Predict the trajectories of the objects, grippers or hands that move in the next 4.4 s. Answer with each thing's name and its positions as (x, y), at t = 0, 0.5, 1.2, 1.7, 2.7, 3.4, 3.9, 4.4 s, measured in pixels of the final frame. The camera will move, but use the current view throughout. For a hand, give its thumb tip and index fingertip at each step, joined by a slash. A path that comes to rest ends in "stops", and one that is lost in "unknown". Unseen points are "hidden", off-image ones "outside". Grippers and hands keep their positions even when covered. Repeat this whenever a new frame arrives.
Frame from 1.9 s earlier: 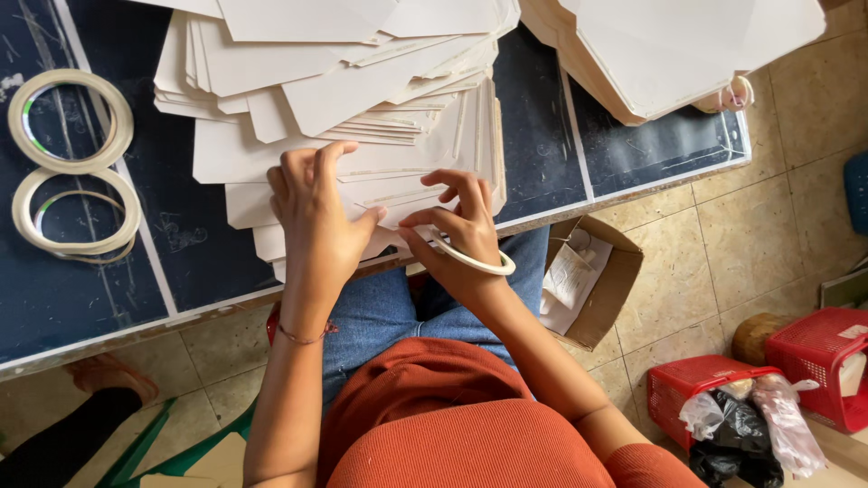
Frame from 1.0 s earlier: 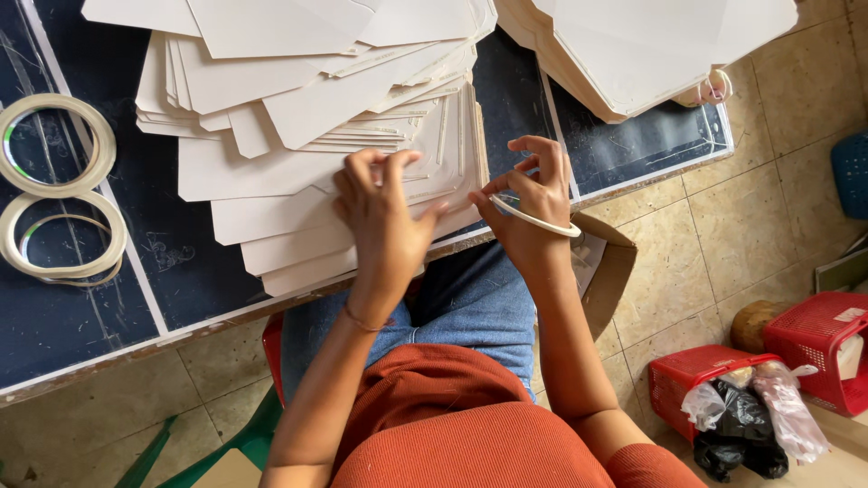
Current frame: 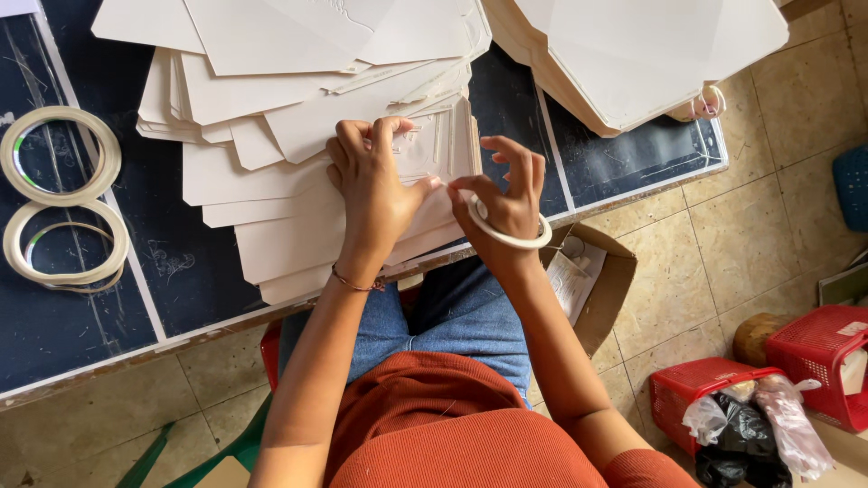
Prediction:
thin white tape roll: (509, 224) (466, 265) (533, 230) (551, 224) (519, 260) (454, 271) (525, 233) (522, 210)
fanned pile of white paper blanks: (323, 85) (323, 85) (323, 85) (321, 90) (321, 91) (321, 91) (321, 91) (308, 72)
left hand: (436, 194)/(406, 140) (375, 230)/(346, 152) (382, 253)/(345, 187) (358, 190)/(366, 176) (441, 198)/(409, 141) (378, 254)/(328, 182) (447, 233)/(415, 167) (340, 158)/(354, 155)
right hand: (456, 192)/(460, 195) (401, 247)/(405, 244) (471, 211)/(486, 214) (486, 181)/(499, 191) (463, 220)/(465, 218) (399, 236)/(399, 229) (469, 210)/(485, 216) (465, 177)/(476, 182)

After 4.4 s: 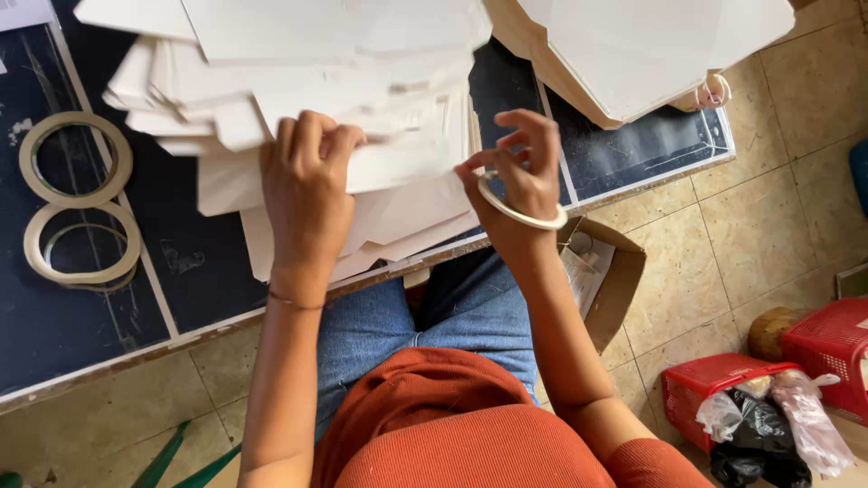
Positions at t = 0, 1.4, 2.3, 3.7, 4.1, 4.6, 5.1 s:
thin white tape roll: (522, 202) (450, 262) (536, 210) (449, 263) (534, 227) (545, 215) (516, 209)
fanned pile of white paper blanks: (309, 72) (323, 91) (305, 60) (319, 90) stops
left hand: (343, 155)/(355, 152) (378, 249)/(335, 181) (349, 163)/(368, 152) (380, 247)/(337, 181) (395, 247)/(362, 196) (360, 163)/(369, 164) (428, 199)/(402, 146)
right hand: (465, 171)/(476, 175) (397, 232)/(399, 237) (476, 167)/(490, 174) (393, 238)/(395, 239) (478, 202)/(492, 206) (482, 171)/(497, 182) (459, 183)/(470, 172)

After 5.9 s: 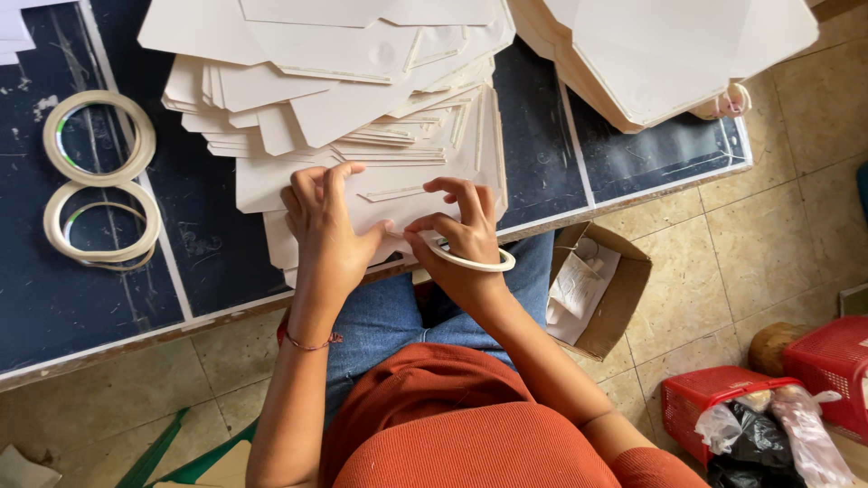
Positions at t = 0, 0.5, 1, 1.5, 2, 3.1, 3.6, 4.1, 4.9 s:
thin white tape roll: (469, 253) (560, 221) (577, 215) (534, 206) (532, 237) (482, 256) (558, 220) (550, 204) (549, 195)
fanned pile of white paper blanks: (346, 79) (346, 79) (348, 65) (341, 73) (341, 73) (341, 73) (341, 73) (333, 49) (335, 62)
left hand: (391, 240)/(361, 179) (401, 242)/(370, 186) (416, 197)/(423, 174) (449, 198)/(437, 128) (463, 196)/(430, 136) (405, 245)/(361, 174) (458, 231)/(419, 158) (385, 142)/(384, 161) (355, 147)/(372, 132)
right hand: (409, 239)/(415, 237) (502, 202)/(517, 202) (519, 177)/(532, 185) (486, 186)/(493, 184) (484, 200)/(489, 203) (425, 228)/(432, 219) (500, 200)/(518, 204) (488, 171)/(503, 175) (497, 155)/(499, 156)

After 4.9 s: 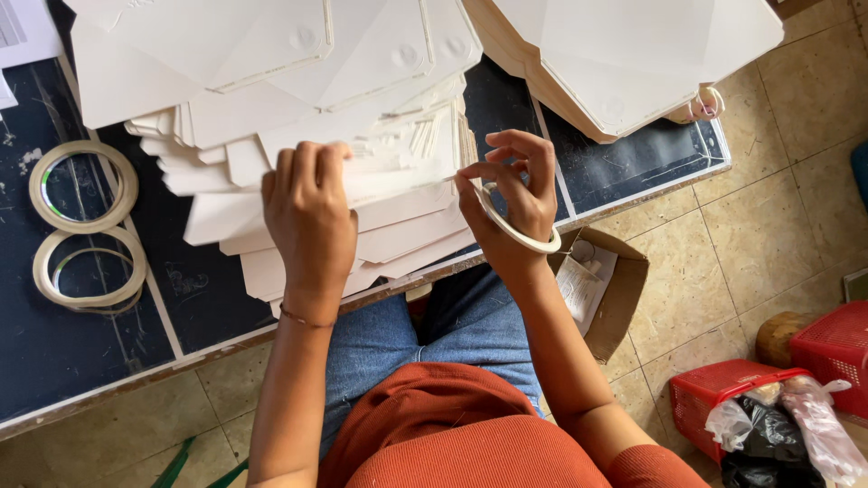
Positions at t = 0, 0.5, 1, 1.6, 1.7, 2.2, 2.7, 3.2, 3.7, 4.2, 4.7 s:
thin white tape roll: (518, 218) (496, 218) (494, 246) (491, 265) (452, 267) (421, 269) (512, 231) (514, 254) (461, 288) (474, 282) (526, 251)
left hand: (328, 180)/(343, 166) (424, 206)/(406, 142) (424, 207)/(398, 149) (377, 197)/(357, 149) (352, 225)/(319, 162) (352, 248)/(295, 178) (379, 238)/(332, 166) (446, 223)/(403, 157) (379, 261)/(337, 189) (375, 276)/(325, 211) (428, 259)/(396, 198)
right hand: (465, 182)/(466, 183) (446, 197)/(452, 197) (446, 213)/(447, 214) (430, 230)/(431, 218) (388, 246)/(386, 237) (360, 246)/(357, 242) (456, 215)/(469, 217) (465, 225)/(467, 224) (398, 271)/(404, 268) (416, 254)/(421, 256) (464, 235)/(486, 236)

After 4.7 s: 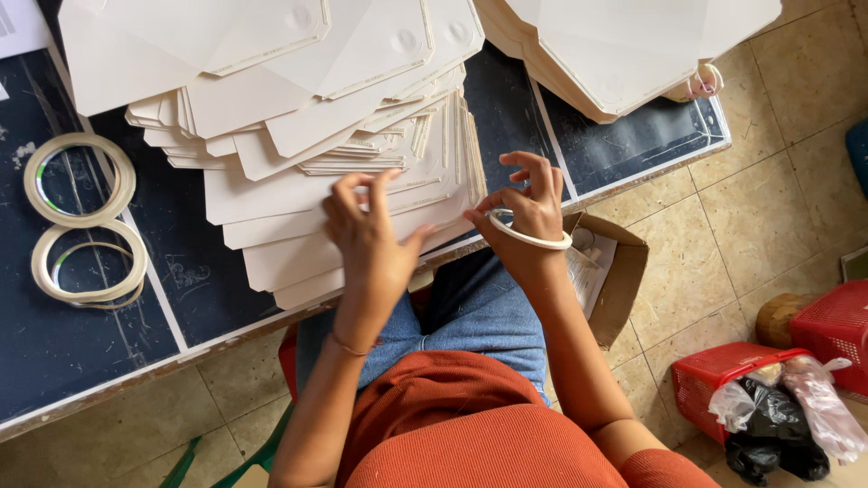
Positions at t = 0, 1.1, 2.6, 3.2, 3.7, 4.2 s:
thin white tape roll: (529, 230) (516, 230) (551, 221) (524, 212) (530, 255) (456, 261)
left hand: (430, 243)/(396, 181) (444, 198)/(410, 142) (426, 221)/(441, 186) (436, 200)/(423, 138) (451, 194)/(415, 133) (372, 258)/(331, 188)
right hand: (466, 217)/(489, 218) (466, 202)/(470, 208) (487, 188)/(502, 193) (468, 184)/(476, 187) (478, 217)/(482, 219) (396, 249)/(402, 247)

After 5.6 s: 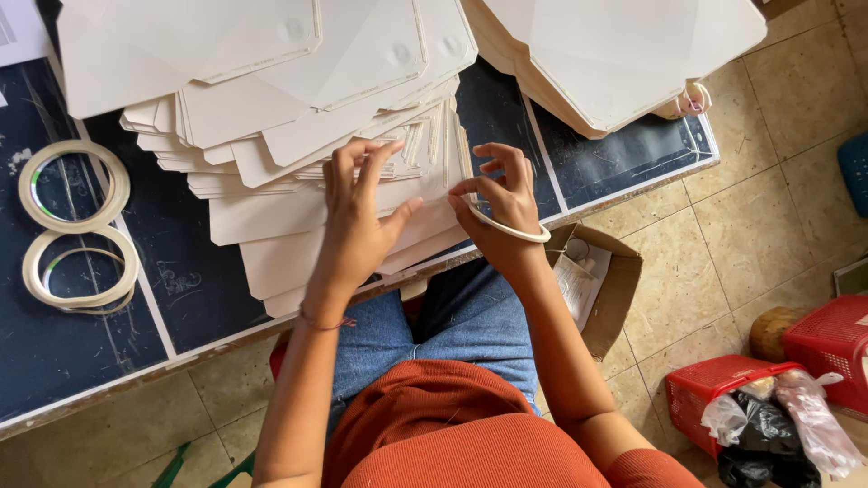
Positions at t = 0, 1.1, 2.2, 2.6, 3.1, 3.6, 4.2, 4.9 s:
thin white tape roll: (507, 221) (439, 276) (504, 223) (501, 227) (493, 269) (444, 279) (519, 233) (500, 223)
fanned pile of white paper blanks: (309, 99) (309, 99) (293, 81) (309, 100) stops
left hand: (417, 211)/(402, 149) (376, 267)/(322, 200) (349, 159)/(357, 150) (420, 217)/(381, 136) (404, 213)/(370, 141) (376, 268)/(322, 194) (445, 242)/(393, 168) (423, 215)/(404, 166)
right hand: (455, 203)/(461, 202) (381, 261)/(388, 260) (445, 190)/(457, 196) (447, 204)/(454, 207) (430, 243)/(434, 244) (386, 256)/(392, 257) (467, 219)/(481, 223) (451, 206)/(457, 207)

